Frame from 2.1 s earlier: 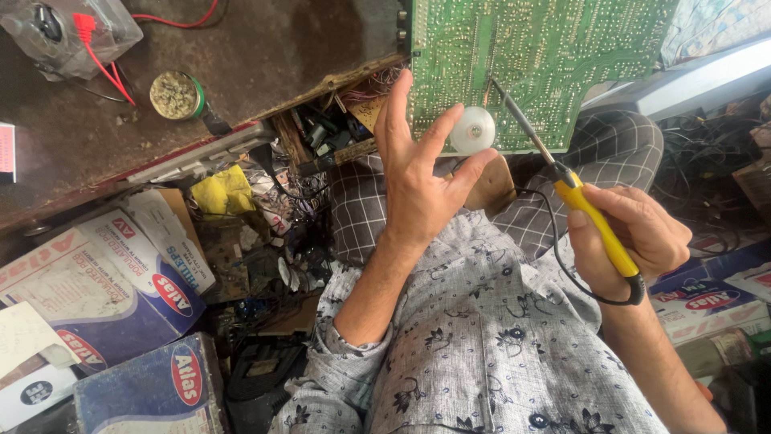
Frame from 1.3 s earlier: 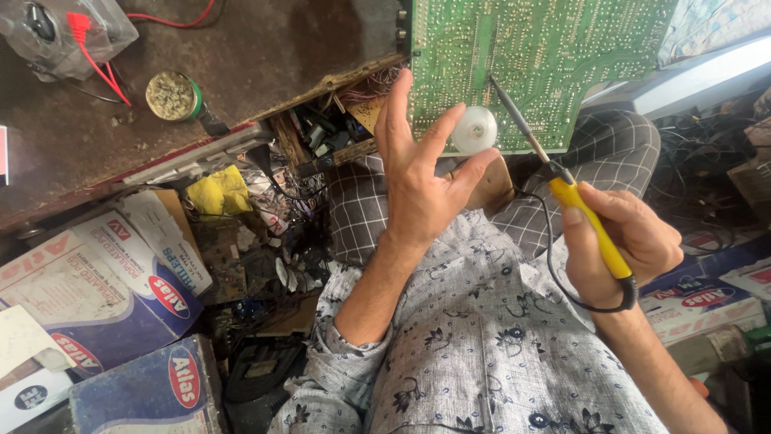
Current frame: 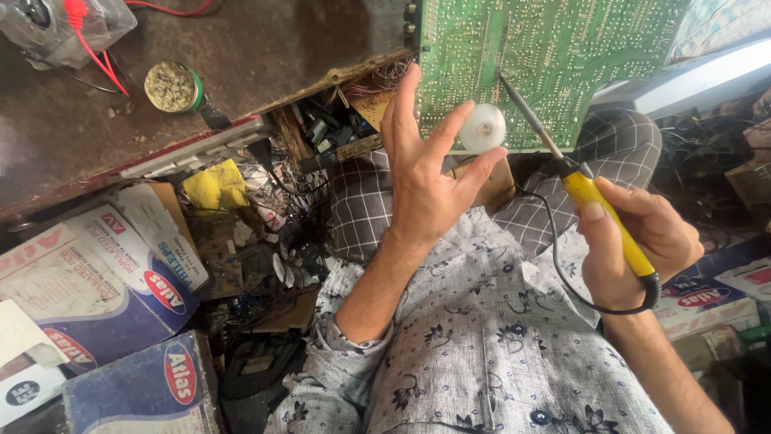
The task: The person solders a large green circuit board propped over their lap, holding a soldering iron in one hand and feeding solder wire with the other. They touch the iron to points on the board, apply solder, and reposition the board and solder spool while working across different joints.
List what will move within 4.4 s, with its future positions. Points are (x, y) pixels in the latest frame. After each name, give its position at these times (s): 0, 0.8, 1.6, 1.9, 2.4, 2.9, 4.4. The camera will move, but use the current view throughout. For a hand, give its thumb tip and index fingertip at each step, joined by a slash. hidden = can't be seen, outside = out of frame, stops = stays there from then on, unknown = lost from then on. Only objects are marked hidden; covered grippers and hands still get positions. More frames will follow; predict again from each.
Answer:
yellow-handled soldering iron: (579, 187) (577, 183) (569, 185) (572, 184) (594, 207) (576, 196) (581, 203)
small white spool of solder wire: (483, 128) (477, 130) (473, 130) (473, 132) (470, 142) stops
left hand: (506, 161)/(474, 113) (500, 163)/(468, 113) (496, 161)/(465, 114) (493, 164)/(462, 117) (487, 172)/(463, 127) (492, 164)/(465, 118) (492, 170)/(468, 121)
right hand: (600, 200)/(604, 185) (602, 198)/(594, 192) (589, 195)/(583, 187) (595, 199)/(592, 190) (611, 218)/(621, 201) (593, 207)/(602, 189) (607, 219)/(604, 206)

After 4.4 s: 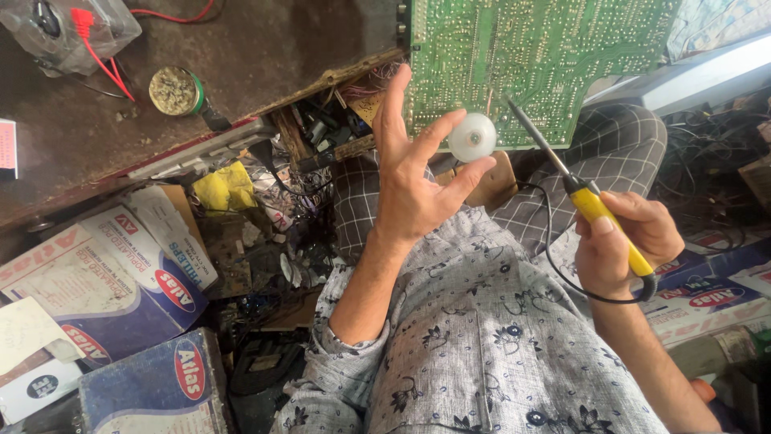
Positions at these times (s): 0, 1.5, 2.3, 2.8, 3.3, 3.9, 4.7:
yellow-handled soldering iron: (583, 200) (570, 190) (570, 185) (569, 183) (573, 181) (649, 195) (604, 183)
small white spool of solder wire: (472, 137) (474, 134) (474, 131) (474, 129) (475, 129) (340, 248) (457, 136)
left hand: (491, 168)/(466, 120) (496, 165)/(467, 116) (497, 163)/(465, 113) (497, 162)/(465, 113) (496, 164)/(463, 114) (352, 291)/(323, 224) (474, 164)/(446, 114)
right hand: (609, 216)/(606, 204) (588, 203)/(591, 190) (589, 198)/(590, 188) (589, 198)/(588, 187) (597, 196)/(592, 186) (679, 218)/(673, 199) (633, 204)/(632, 190)

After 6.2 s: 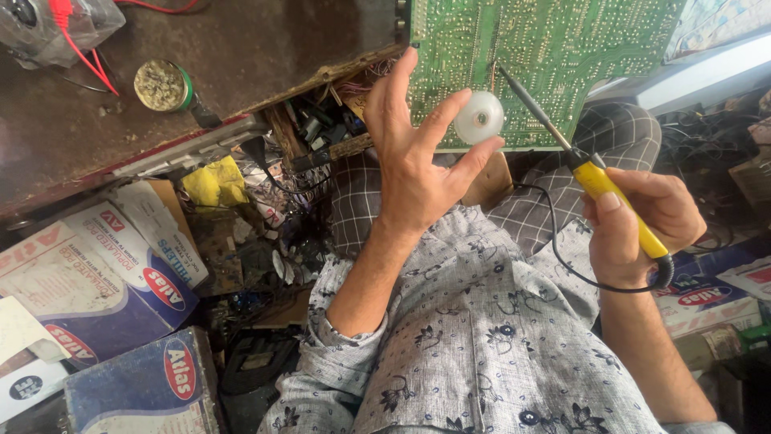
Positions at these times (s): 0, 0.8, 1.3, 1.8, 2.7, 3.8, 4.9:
yellow-handled soldering iron: (588, 176) (584, 172) (578, 177) (587, 178) (604, 189) (592, 182) (580, 188)
left hand: (501, 150)/(469, 97) (503, 140)/(486, 83) (500, 142)/(477, 88) (503, 145)/(477, 90) (509, 155)/(476, 98) stops
right hand: (616, 191)/(613, 186) (610, 186)/(605, 183) (604, 191)/(596, 185) (619, 192)/(608, 182) (625, 206)/(640, 189) (614, 190)/(620, 177) (605, 202)/(604, 201)

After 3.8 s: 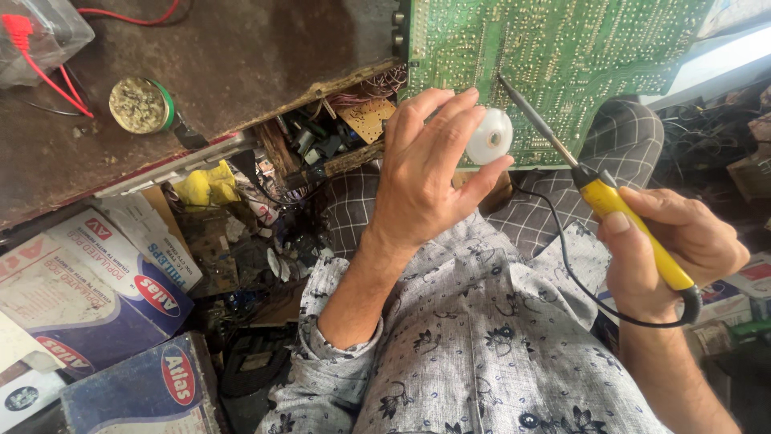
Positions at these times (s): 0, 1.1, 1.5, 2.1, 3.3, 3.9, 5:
yellow-handled soldering iron: (596, 194) (583, 198) (583, 198) (610, 218) (583, 196) (587, 191) (582, 190)
left hand: (512, 164)/(481, 110) (507, 168)/(478, 111) (506, 168)/(476, 113) (503, 176)/(475, 121) (504, 169)/(474, 113) stops
right hand: (619, 205)/(625, 190) (608, 214)/(607, 212) (609, 214)/(607, 214) (635, 229)/(644, 224) (605, 206)/(612, 202) (619, 201)/(612, 205) (611, 205)/(602, 211)

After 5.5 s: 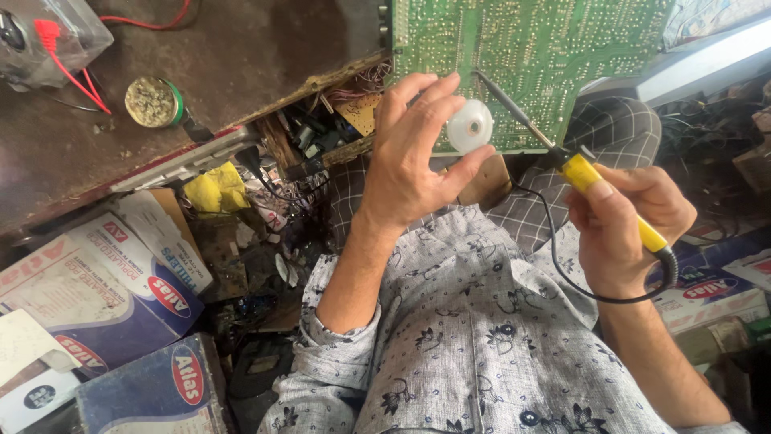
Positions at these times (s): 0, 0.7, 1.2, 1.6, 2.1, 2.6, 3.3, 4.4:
yellow-handled soldering iron: (577, 170) (626, 198) (628, 198) (584, 198) (579, 192) (571, 185) (576, 177) (588, 169)
small white spool of solder wire: (470, 125) (401, 161) (358, 184) (456, 131) (466, 133) (467, 135) (469, 136) (476, 134)
left hand: (490, 153)/(460, 102) (235, 289)/(224, 295) (379, 201)/(339, 170) (476, 156)/(445, 112) (491, 163)/(455, 117) (491, 163)/(453, 117) (493, 163)/(456, 121) (502, 163)/(463, 117)
right hand: (604, 183)/(593, 191) (658, 221)/(654, 211) (642, 214)/(664, 204) (594, 207)/(611, 200) (592, 201)/(605, 188) (586, 191)/(600, 178) (603, 190)/(597, 190) (616, 182)/(604, 185)

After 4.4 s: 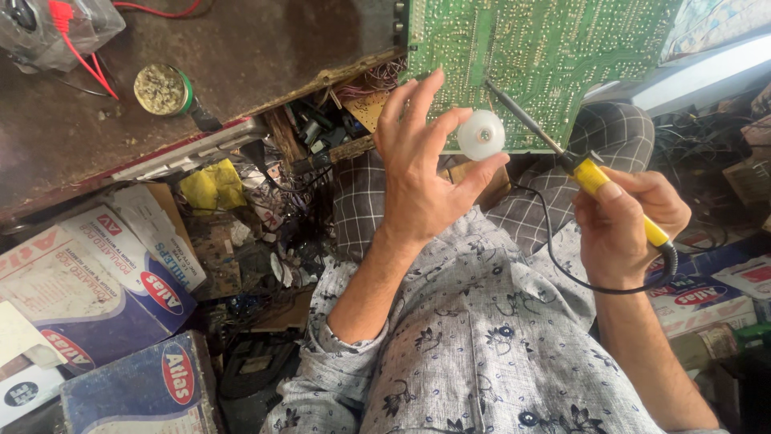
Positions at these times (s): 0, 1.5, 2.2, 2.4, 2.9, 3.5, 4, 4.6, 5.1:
yellow-handled soldering iron: (588, 174) (593, 187) (594, 183) (593, 183) (586, 178) (598, 171) (596, 174) (596, 194) (581, 193)
right hand: (615, 186)/(603, 189) (621, 197)/(620, 197) (621, 197)/(618, 194) (622, 197)/(619, 195) (613, 188)/(610, 190) (628, 182)/(623, 179) (624, 178)/(614, 183) (622, 201)/(624, 203) (603, 202)/(607, 199)

